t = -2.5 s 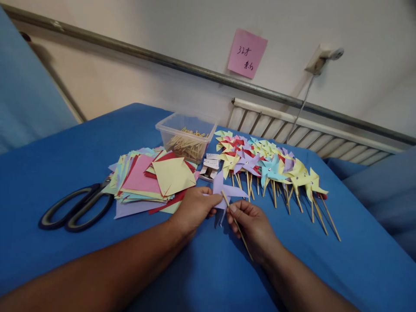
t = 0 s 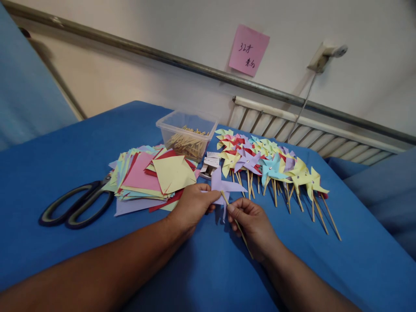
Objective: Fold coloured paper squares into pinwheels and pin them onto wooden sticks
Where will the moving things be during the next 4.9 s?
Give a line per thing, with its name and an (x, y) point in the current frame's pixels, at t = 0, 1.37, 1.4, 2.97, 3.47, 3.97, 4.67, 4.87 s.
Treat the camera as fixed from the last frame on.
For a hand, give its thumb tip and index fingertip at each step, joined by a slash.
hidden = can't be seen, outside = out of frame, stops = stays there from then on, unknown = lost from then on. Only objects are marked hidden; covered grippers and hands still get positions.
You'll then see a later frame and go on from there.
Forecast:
purple paper pinwheel on a wooden stick: (222, 190) (231, 186) (231, 185) (229, 181) (221, 174) (224, 173) (315, 172) (314, 174)
left hand: (224, 193)/(216, 198) (213, 174)/(220, 183) (216, 176)/(219, 182) (228, 185)/(225, 183) unknown
right hand: (227, 205)/(232, 213) (235, 197)/(234, 210) (236, 197)/(235, 210) (228, 198)/(229, 206) (225, 203)/(224, 203) (221, 205)/(229, 209) (309, 193)/(307, 199) (311, 193)/(308, 199)

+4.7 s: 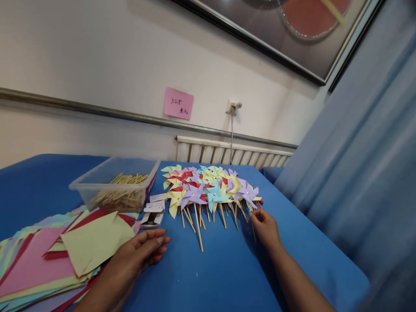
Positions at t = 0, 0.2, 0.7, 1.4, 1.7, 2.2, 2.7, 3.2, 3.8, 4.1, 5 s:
yellow paper square with diagonal cuts: (96, 242) (96, 242) (96, 242) (96, 242) (96, 242) (119, 243) (121, 240) (118, 237) (113, 220) (137, 235) (172, 232)
red paper square with diagonal cuts: (90, 218) (90, 218) (90, 218) (90, 218) (90, 218) (100, 224) (102, 224) (99, 224) (112, 237) (109, 247) (154, 231)
left hand: (167, 236)/(167, 233) (169, 236)/(168, 234) (170, 237)/(168, 235) (161, 251)/(164, 252) (153, 248)/(160, 244) (117, 259)/(119, 245) (120, 259)/(117, 249) (124, 242)/(116, 253) (94, 229)/(108, 221) (127, 239)/(131, 245) (155, 259)/(163, 234)
right hand: (249, 213)/(251, 218) (253, 212)/(254, 217) (254, 211)/(255, 215) (160, 239)/(161, 237) (156, 248)/(158, 247) (149, 259)/(150, 257) (149, 263)/(147, 261) (148, 269)/(143, 267) (142, 269)/(140, 270) (177, 226)/(147, 252) (177, 226)/(172, 219)

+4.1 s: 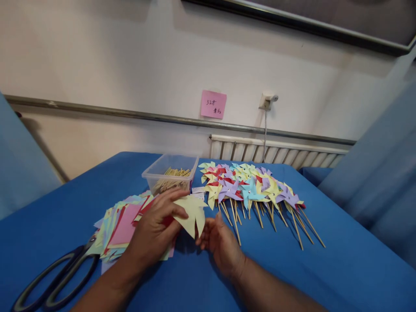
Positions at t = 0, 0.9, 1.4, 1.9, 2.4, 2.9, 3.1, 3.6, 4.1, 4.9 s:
yellow paper square with diagonal cuts: (190, 213) (213, 216) (210, 219) (207, 227) (230, 207) (208, 226) (205, 231) (205, 226) (213, 208) (196, 222)
red paper square with diagonal cuts: (170, 218) (198, 212) (192, 209) (200, 200) (201, 209) (191, 205) (193, 207) (162, 212) (153, 215) (153, 215)
left hand: (182, 215)/(185, 220) (201, 236)/(206, 216) (184, 211)/(184, 211) (200, 228)/(204, 213) (200, 230)/(200, 226) (203, 230)/(197, 226) (201, 227)/(200, 220) (155, 205)/(149, 195) (199, 218)/(193, 202) (195, 215)/(189, 202)
right hand: (219, 211)/(195, 228) (217, 212)/(212, 205) (213, 216)/(204, 211) (210, 224)/(199, 220) (233, 206)/(228, 195) (215, 217)/(205, 213) (211, 222)/(201, 218) (212, 219)/(206, 215) (217, 211)/(214, 203) (215, 214)/(208, 218)

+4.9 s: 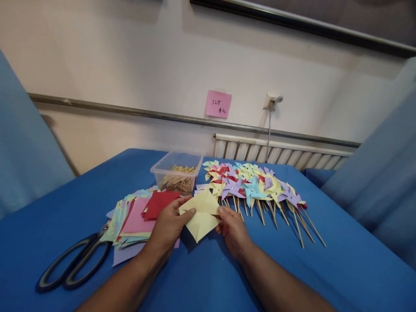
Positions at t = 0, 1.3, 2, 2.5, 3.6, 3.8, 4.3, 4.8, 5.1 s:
yellow paper square with diagonal cuts: (201, 215) (198, 204) (200, 210) (198, 212) (202, 207) (202, 207) (205, 211) (203, 213) (200, 210)
left hand: (200, 208)/(194, 197) (197, 205)/(200, 200) (199, 209)/(200, 204) (200, 212)/(198, 206) (204, 213)/(210, 211) (206, 215)/(210, 213) (209, 220)/(212, 212) (210, 218)/(211, 209) (205, 215)/(208, 206)
right hand: (218, 208)/(212, 213) (205, 225)/(205, 221) (214, 215)/(216, 210) (209, 228)/(201, 219) (208, 220)/(207, 222) (209, 218)/(210, 222) stops

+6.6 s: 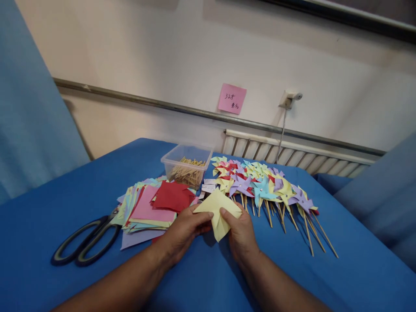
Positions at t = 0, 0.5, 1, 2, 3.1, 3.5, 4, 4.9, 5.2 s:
yellow paper square with diagonal cuts: (218, 211) (216, 213) (209, 206) (205, 201) (210, 206) (208, 204) stops
left hand: (215, 214)/(218, 208) (219, 215)/(221, 216) (210, 207)/(214, 207) (207, 206)/(209, 208) (215, 214)/(215, 211) (211, 210)/(212, 215) (213, 213)/(214, 214) (213, 213)/(214, 214) (211, 209)/(212, 216)
right hand: (222, 209)/(226, 204) (220, 211)/(223, 204) (225, 206)/(224, 203) (211, 225)/(206, 219) (214, 214)/(216, 220) stops

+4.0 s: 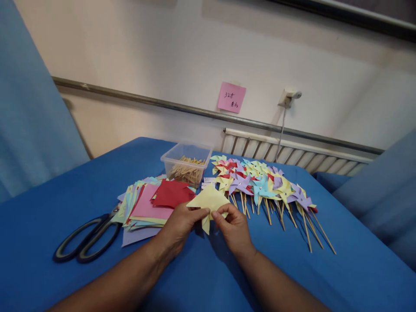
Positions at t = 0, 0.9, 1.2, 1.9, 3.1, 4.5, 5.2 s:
right hand: (213, 212)/(217, 218) (213, 212)/(216, 217) (213, 213)/(216, 217) (213, 213)/(217, 218) (214, 212)/(217, 216) (219, 213)/(217, 213) (226, 217)/(221, 207)

